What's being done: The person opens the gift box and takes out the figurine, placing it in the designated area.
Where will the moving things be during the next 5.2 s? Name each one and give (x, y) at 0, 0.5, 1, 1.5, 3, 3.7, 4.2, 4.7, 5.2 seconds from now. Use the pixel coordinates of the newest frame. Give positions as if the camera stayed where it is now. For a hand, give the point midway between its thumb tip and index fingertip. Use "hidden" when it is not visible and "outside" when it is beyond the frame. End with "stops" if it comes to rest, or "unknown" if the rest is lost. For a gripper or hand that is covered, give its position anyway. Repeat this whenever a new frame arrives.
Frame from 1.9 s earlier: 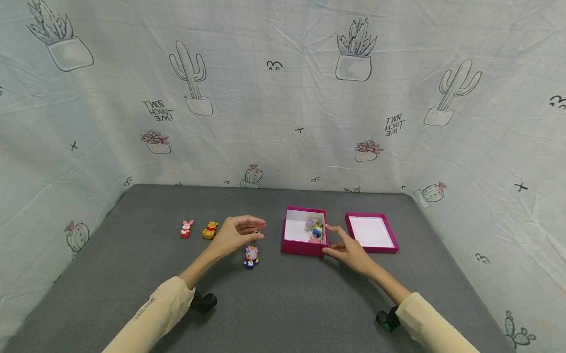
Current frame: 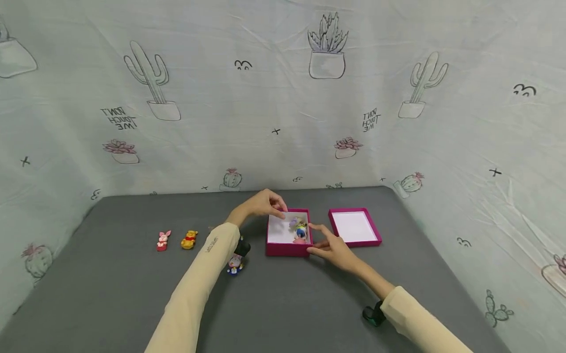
gray and beige animal figurine: (294, 225) (294, 225) (295, 222) (295, 222) (290, 227) (289, 224) (289, 218) (290, 215) (284, 210)
left hand: (282, 216) (285, 218) (292, 222) (293, 226) (289, 233) (290, 230) (288, 223) (289, 220) (283, 214)

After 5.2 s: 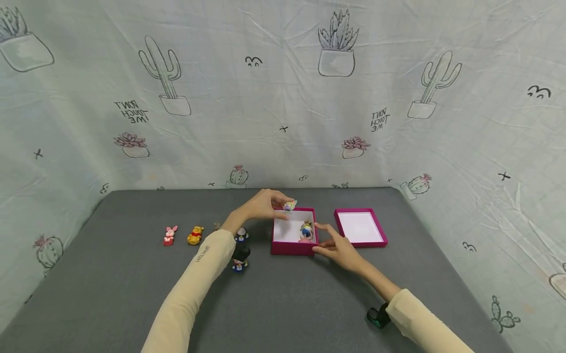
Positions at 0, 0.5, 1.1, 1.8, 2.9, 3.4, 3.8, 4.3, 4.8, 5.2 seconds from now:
gray and beige animal figurine: (289, 207) (280, 204) (260, 215) (237, 225) (207, 246) (207, 257) (206, 258) (206, 260) (210, 259) (213, 259)
left hand: (288, 211) (279, 209) (260, 220) (238, 229) (208, 252) (208, 264) (206, 265) (206, 266) (210, 265) (212, 265)

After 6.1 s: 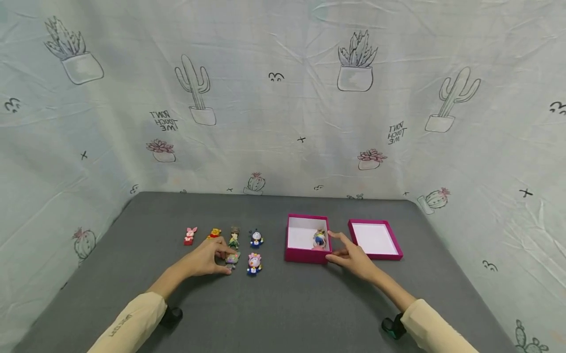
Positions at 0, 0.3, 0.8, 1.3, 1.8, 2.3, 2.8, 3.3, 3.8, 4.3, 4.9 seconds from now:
left hand: (230, 266) (230, 266) (230, 266) (230, 265) (228, 264) (222, 247) (238, 238) (260, 232) (285, 229) (290, 232) (304, 236)

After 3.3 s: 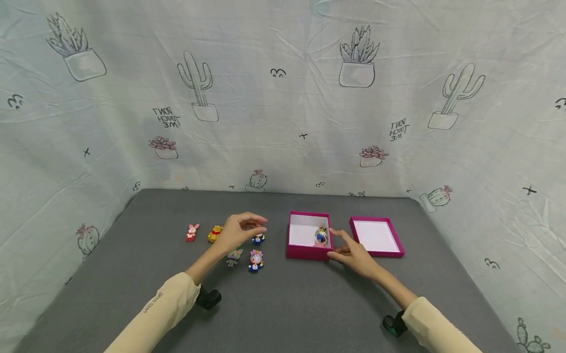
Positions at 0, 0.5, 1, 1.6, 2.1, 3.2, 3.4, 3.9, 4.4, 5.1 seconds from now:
left hand: (262, 228) (286, 225) (292, 229) (306, 233) (316, 236) stops

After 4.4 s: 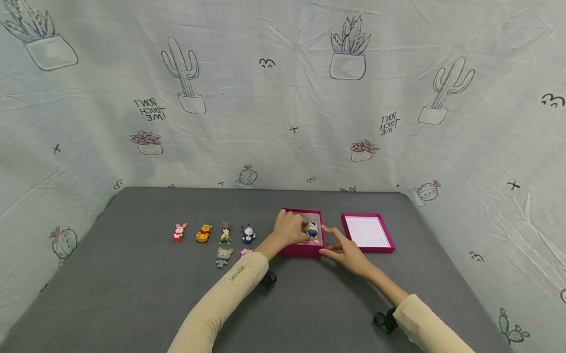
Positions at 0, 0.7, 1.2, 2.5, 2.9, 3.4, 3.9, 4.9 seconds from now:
blue, yellow and white figurine: (312, 231) (309, 229) (306, 228) (306, 226) (306, 223) (298, 211) (263, 203) (209, 226)
left hand: (307, 233) (305, 230) (304, 231) (304, 225) (306, 223) (297, 211) (260, 203) (204, 226)

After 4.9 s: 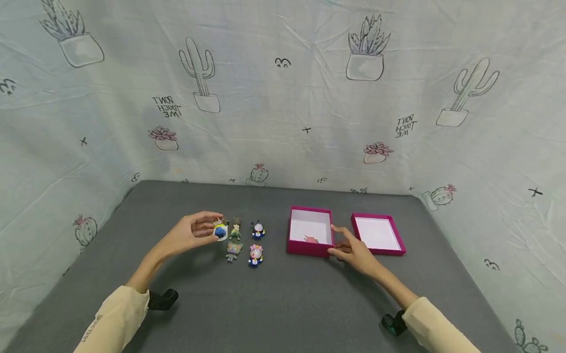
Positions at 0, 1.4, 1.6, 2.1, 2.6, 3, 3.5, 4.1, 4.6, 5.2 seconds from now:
blue, yellow and white figurine: (221, 229) (202, 248) (205, 251) (207, 254) stops
left hand: (216, 228) (197, 245) (199, 248) (202, 252) (201, 250) (203, 247) (201, 252) stops

